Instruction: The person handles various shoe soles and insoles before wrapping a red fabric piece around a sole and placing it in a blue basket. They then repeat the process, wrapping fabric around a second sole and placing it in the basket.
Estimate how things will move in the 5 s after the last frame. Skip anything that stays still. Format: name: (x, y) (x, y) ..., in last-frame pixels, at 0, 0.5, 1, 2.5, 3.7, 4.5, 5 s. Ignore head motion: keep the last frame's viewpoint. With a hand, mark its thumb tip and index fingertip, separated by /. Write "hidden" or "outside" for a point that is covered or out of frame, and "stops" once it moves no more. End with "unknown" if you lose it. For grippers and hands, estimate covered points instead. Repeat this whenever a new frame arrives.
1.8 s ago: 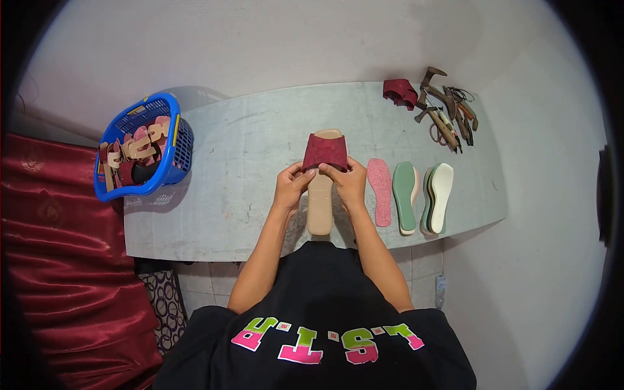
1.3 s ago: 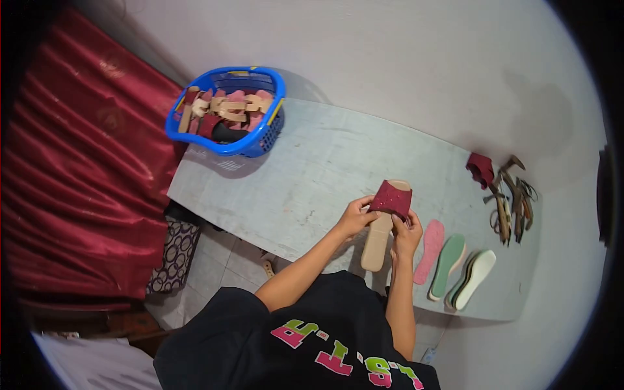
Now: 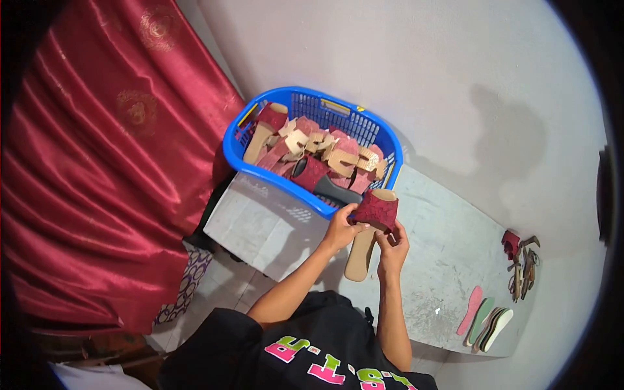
tan sandal with dark red strap: (370, 232) (368, 177) (359, 115) (344, 132) (341, 135) (350, 124) hidden
left hand: (369, 228)/(368, 210) (365, 177)/(359, 161) (353, 114)/(349, 103) (322, 121)/(331, 125) (328, 127)/(332, 125) (347, 115)/(345, 108) (369, 174)/(377, 154)
right hand: (378, 233)/(389, 219) (372, 179)/(381, 170) (365, 114)/(370, 108) (349, 132)/(347, 124) (348, 136)/(348, 139) (364, 132)/(360, 129) (383, 179)/(389, 167)

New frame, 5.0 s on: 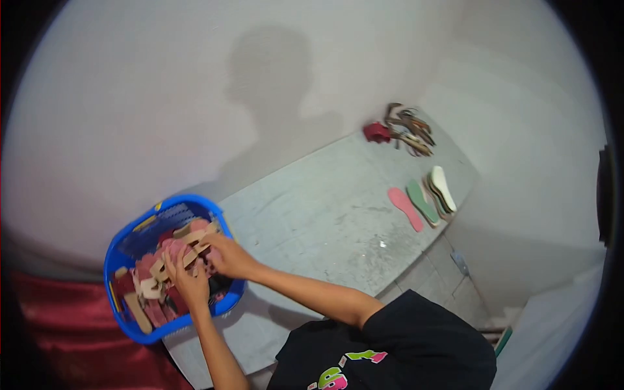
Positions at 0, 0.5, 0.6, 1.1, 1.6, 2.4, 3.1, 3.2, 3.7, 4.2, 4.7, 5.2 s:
green sole with peach printed underside: (422, 202) (422, 202) (422, 202) (422, 202) (417, 197) (379, 219) (337, 246) stops
left hand: (201, 264)/(187, 247) (272, 250)/(262, 234) (304, 237)/(296, 221) (408, 214)/(405, 204) (415, 195)/(404, 189) (371, 216)/(369, 219) (350, 268)/(336, 254) (351, 267)/(337, 252) (351, 263)/(330, 232) (347, 264)/(329, 236) (349, 268)/(330, 238) (350, 260)/(337, 252)
right hand: (211, 256)/(204, 244) (290, 242)/(286, 227) (321, 234)/(318, 219) (424, 209)/(424, 198) (430, 210)/(428, 201) (405, 226)/(399, 214) (352, 261)/(349, 249) (353, 262)/(350, 249) (356, 259)/(340, 229) (351, 259)/(339, 228) (354, 259)/(341, 229) (345, 253)/(344, 237)

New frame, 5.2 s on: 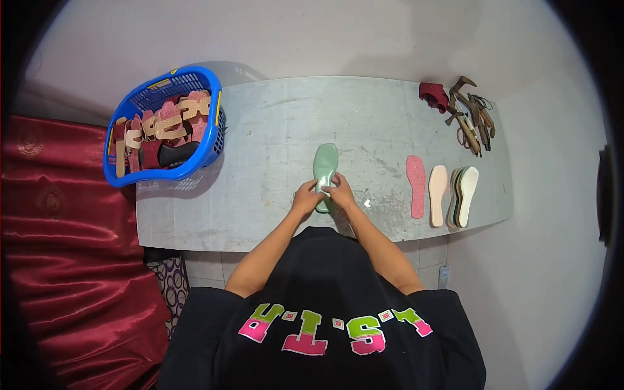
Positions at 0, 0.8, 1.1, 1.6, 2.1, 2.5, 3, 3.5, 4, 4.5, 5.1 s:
dark red fabric strap piece: (434, 96) (434, 96) (434, 96) (434, 96) (434, 96) (434, 96) (434, 96) (435, 96) (385, 142) (345, 190) (324, 195)
left hand: (321, 197)/(316, 181) (324, 196)/(322, 181) (324, 202)/(323, 180) (320, 211)/(328, 187) (341, 190)/(344, 177) (392, 155)/(394, 146) (429, 104)/(427, 105) (427, 90)/(429, 94) (389, 113)/(386, 112) (354, 178)/(349, 164) (292, 193)/(302, 194)
right hand: (323, 187)/(335, 173) (334, 191)/(335, 176) (332, 195)/(335, 180) (331, 202)/(333, 184) (354, 191)/(358, 171) (408, 142)/(411, 132) (442, 109)/(438, 104) (449, 106)/(444, 104) (404, 159)/(402, 152) (367, 179)/(360, 181) (349, 193)/(347, 189)

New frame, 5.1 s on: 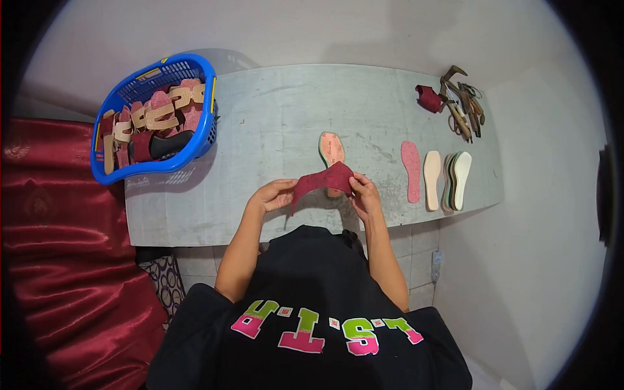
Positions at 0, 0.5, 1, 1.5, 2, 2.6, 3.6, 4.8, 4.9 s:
green sole with peach printed underside: (332, 161) (332, 161) (332, 161) (332, 161) (332, 161) (332, 163) (335, 159) (348, 165) (348, 165)
dark red fabric strap piece: (323, 181) (332, 179) (325, 170) (321, 166) (319, 160) (308, 154) (312, 138) (331, 136) (329, 136)
left hand: (293, 180)/(303, 180) (310, 178)/(307, 180) (299, 166)/(304, 161) (298, 157)/(298, 155) (312, 159)/(303, 154) (311, 153)/(298, 151) (319, 142)/(311, 137) (349, 146)/(318, 130) (350, 147)/(318, 129)
right hand: (351, 178)/(349, 174) (362, 171)/(361, 172) (357, 169)/(354, 166) (350, 168)/(348, 165) (332, 161)/(330, 154) (332, 159)/(336, 147) (342, 154)/(349, 129) (347, 166)/(369, 131) (346, 165)/(369, 131)

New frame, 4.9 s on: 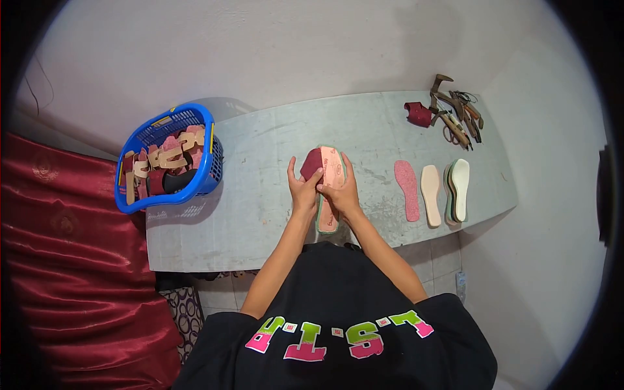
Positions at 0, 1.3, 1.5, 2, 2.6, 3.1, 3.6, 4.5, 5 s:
dark red fabric strap piece: (311, 165) (309, 167) (313, 167) (318, 165) (325, 160) (322, 160) (311, 164) (317, 162) (318, 164)
left hand: (322, 170)/(297, 158) (313, 164)/(293, 159) (317, 174)/(292, 165) (317, 175)/(298, 170) (323, 175)/(325, 174) (318, 175)/(321, 174) (315, 177)/(312, 180) (315, 174)/(321, 172) (317, 177)/(319, 175)
right hand: (319, 187)/(339, 153) (317, 189)/(337, 153) (319, 187)/(341, 155) (328, 182)/(345, 155) (353, 170)/(355, 168) (347, 170)/(344, 166) (334, 172)/(336, 165) (330, 172)/(336, 163) (328, 173)/(336, 161)

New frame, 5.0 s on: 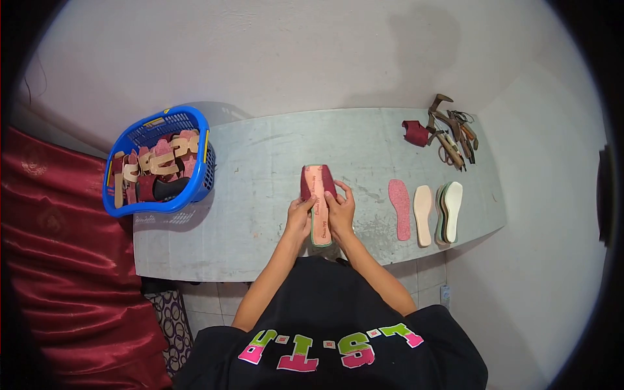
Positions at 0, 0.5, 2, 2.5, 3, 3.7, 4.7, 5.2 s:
green sole with peach printed underside: (319, 204) (323, 201) (348, 200) (354, 207) (333, 214) (287, 224) (291, 220) (309, 201)
dark red fabric strap piece: (316, 182) (323, 179) (346, 179) (348, 184) (330, 190) (285, 202) (292, 197) (323, 184)
left hand: (313, 196)/(315, 193) (320, 196)/(307, 178) (339, 190)/(346, 193) (345, 197)/(354, 194) (325, 201)/(335, 201) (287, 216)/(294, 214) (298, 209)/(299, 202) (317, 199)/(316, 191)
right hand: (325, 193)/(334, 181) (332, 190)/(340, 177) (358, 189)/(363, 184) (359, 192)/(366, 188) (342, 209)/(342, 199) (292, 221)/(296, 210) (297, 224)/(298, 206) (320, 188)/(332, 172)

